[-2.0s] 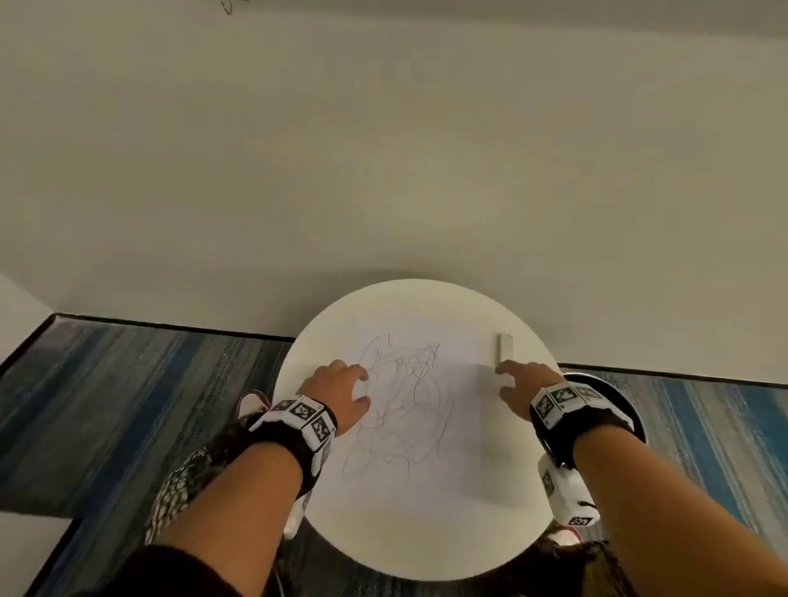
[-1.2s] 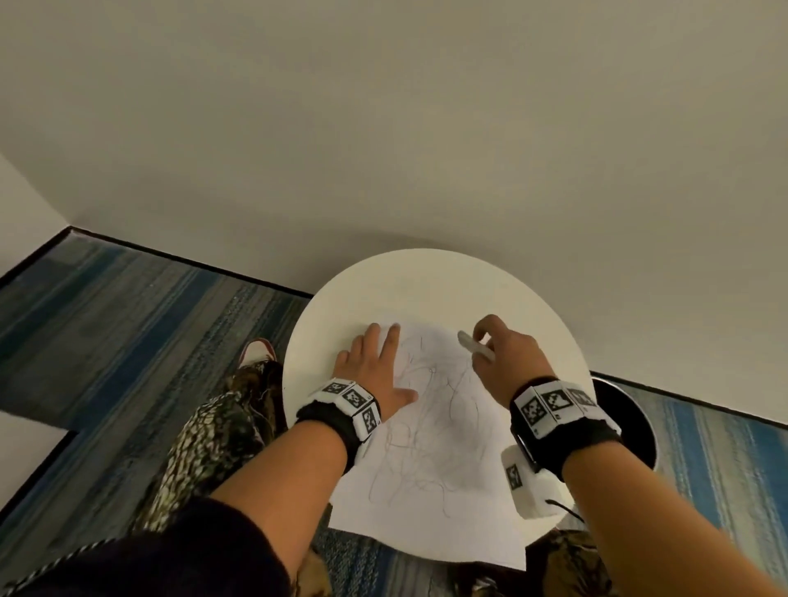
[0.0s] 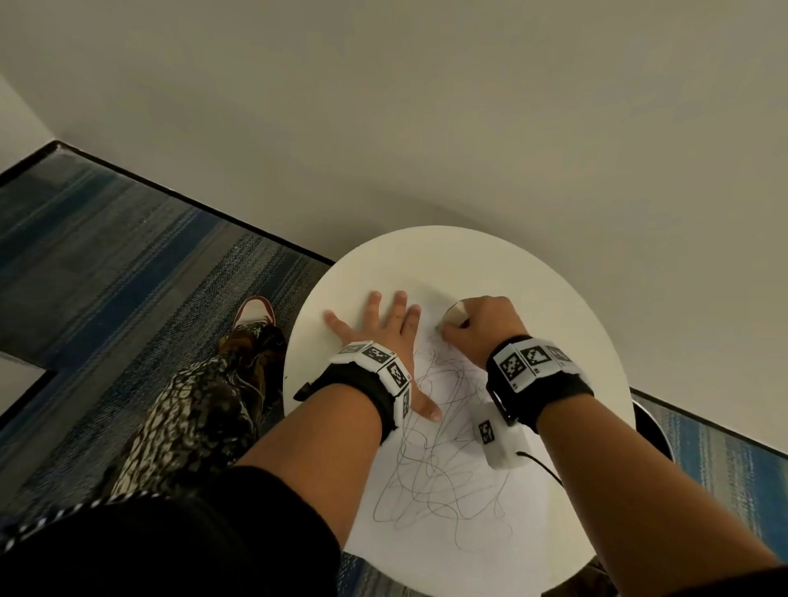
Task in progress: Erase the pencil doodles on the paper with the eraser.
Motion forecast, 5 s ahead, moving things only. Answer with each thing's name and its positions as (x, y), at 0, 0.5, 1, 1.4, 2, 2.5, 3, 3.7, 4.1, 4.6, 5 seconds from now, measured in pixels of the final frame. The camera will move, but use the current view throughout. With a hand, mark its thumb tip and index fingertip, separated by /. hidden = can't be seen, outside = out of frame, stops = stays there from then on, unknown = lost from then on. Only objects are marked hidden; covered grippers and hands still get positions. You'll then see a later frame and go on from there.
white eraser: (454, 315) (456, 318) (456, 319) (461, 320) (454, 333) (460, 342) (444, 346) (431, 349) (452, 336) (455, 349) (464, 342)
white paper with pencil doodles: (453, 443) (455, 443) (456, 442) (460, 444) (462, 446) (464, 448) (468, 447) stops
left hand: (439, 413)/(412, 305) (440, 412)/(412, 305) (441, 409)/(419, 300) (445, 403)/(428, 299) (443, 398)/(426, 298) (447, 404)/(427, 298) (452, 409)/(424, 304) (452, 413)/(425, 306) (457, 410)/(424, 305) (457, 409)/(424, 305) (457, 408)/(441, 312)
right hand: (442, 320)/(448, 337) (444, 321)/(455, 340) (446, 319)/(452, 333) (449, 322)/(459, 340) (452, 331)/(460, 348) (455, 340)/(460, 355) (438, 350)/(446, 361) (427, 353)/(433, 363) (442, 348)/(449, 354) (450, 355)/(452, 360) (456, 349)/(465, 361)

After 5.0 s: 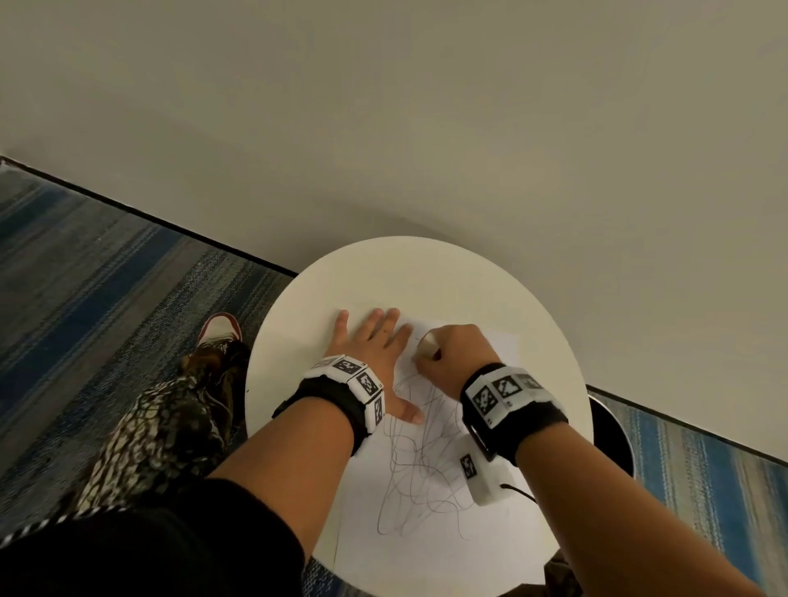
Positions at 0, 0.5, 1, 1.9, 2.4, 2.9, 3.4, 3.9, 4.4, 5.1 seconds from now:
white eraser: (427, 346) (426, 345) (420, 355) (449, 322) (451, 326) (453, 339) (469, 331) (462, 341) (460, 349) (456, 343)
left hand: (423, 412)/(406, 319) (424, 412)/(408, 317) (425, 413)/(407, 317) (429, 412)/(407, 316) (428, 411)/(409, 317) (427, 416)/(432, 324) (426, 415)/(433, 324) (441, 412)/(440, 324) stops
right hand: (420, 353)/(430, 365) (421, 350)/(428, 362) (418, 359)/(423, 366) (438, 331)/(444, 345) (440, 333)/(445, 344) (445, 343)/(451, 359) (465, 336)/(471, 349) (456, 346)/(458, 353) (453, 354)/(455, 361) (456, 348)/(456, 356)

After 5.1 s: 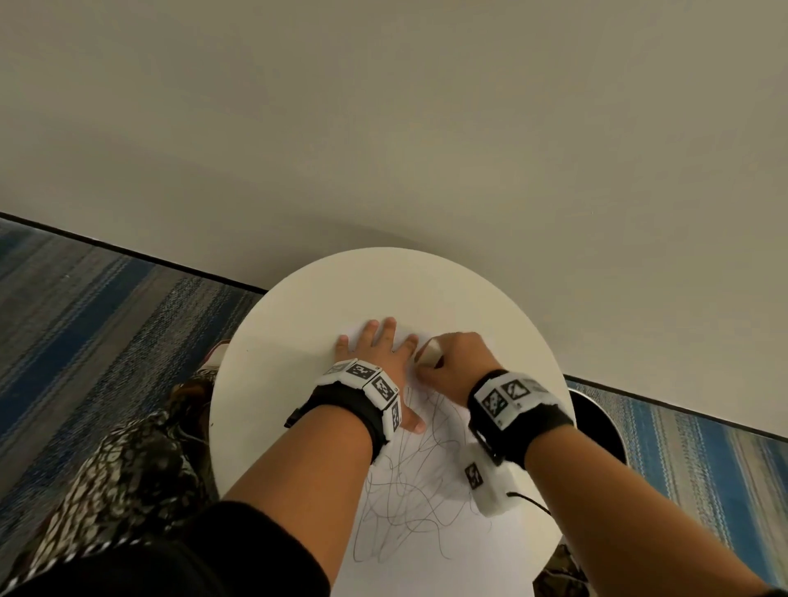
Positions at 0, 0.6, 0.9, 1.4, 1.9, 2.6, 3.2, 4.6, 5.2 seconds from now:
white eraser: (428, 353) (462, 337) (473, 342) (486, 339) (439, 372) (452, 365) (455, 371) (483, 360) (487, 360)
left hand: (421, 424)/(413, 330) (433, 420)/(431, 335) (445, 430)/(434, 334) (443, 434)/(433, 334) (445, 433)/(442, 339) (448, 435)/(443, 338) (449, 439)/(453, 342) (455, 442)/(455, 339) (454, 442)/(461, 346)
right hand: (429, 358)/(431, 366) (456, 341)/(460, 348) (463, 350)/(466, 358) (476, 349)/(478, 353) (437, 376)/(443, 386) (451, 363)/(452, 374) (452, 378)/(456, 384) (470, 376)/(471, 380) (481, 367)/(484, 377)

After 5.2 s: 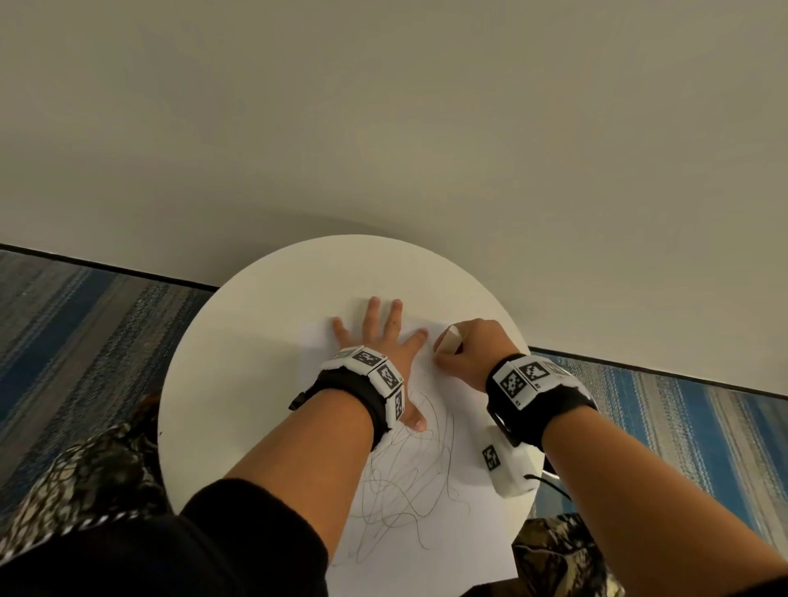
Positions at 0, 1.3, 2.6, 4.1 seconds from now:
white eraser: (448, 341) (444, 383) (436, 395) (457, 385)
white paper with pencil doodles: (396, 441) (398, 445) (378, 443) (380, 432)
left hand: (420, 427)/(423, 329) (429, 439)/(435, 333) (419, 455)/(424, 346) (423, 446)/(425, 341)
right hand: (442, 348)/(447, 358) (434, 398)/(434, 395) (429, 407)/(429, 398) (450, 398)/(454, 396)

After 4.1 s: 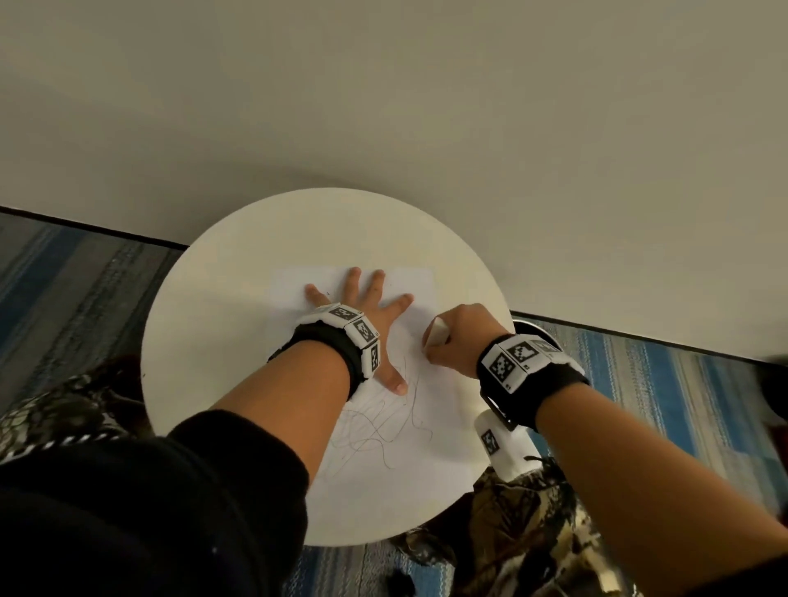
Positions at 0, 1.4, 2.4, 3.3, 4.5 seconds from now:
white eraser: (436, 334) (427, 344) (416, 319) (415, 319) (393, 302)
left hand: (403, 390)/(407, 294) (401, 417)/(417, 317) (394, 402)/(390, 294) (400, 400)/(391, 292) (366, 394)/(378, 287)
right hand: (429, 345)/(433, 345) (419, 360)/(424, 359) (408, 337)/(408, 335) (403, 337)/(408, 339) (382, 311)/(387, 321)

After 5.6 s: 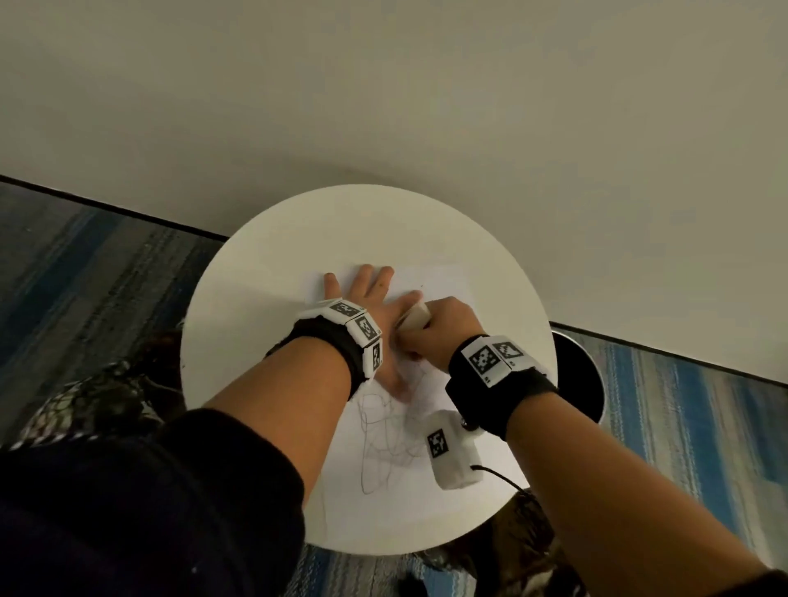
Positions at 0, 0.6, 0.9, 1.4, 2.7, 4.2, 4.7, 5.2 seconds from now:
white eraser: (414, 319) (407, 314) (408, 305) (405, 298) (387, 313) (360, 297) (350, 335) (353, 312)
white paper with pencil doodles: (404, 380) (407, 382) (413, 380) (413, 382) (420, 387) (414, 392) stops
left hand: (410, 396)/(419, 287) (379, 392)/(389, 281) (384, 390)/(390, 280) (385, 395)/(389, 283) (364, 422)/(365, 299) (344, 405)/(335, 281) (343, 408)/(343, 285) (342, 409)/(344, 287)
right hand: (413, 320)/(414, 336) (407, 307)/(406, 326) (404, 299)/(405, 321) (396, 301)/(397, 319) (377, 320)/(386, 327) (350, 306)/(358, 310) (340, 348)/(350, 345) (343, 324)/(359, 326)

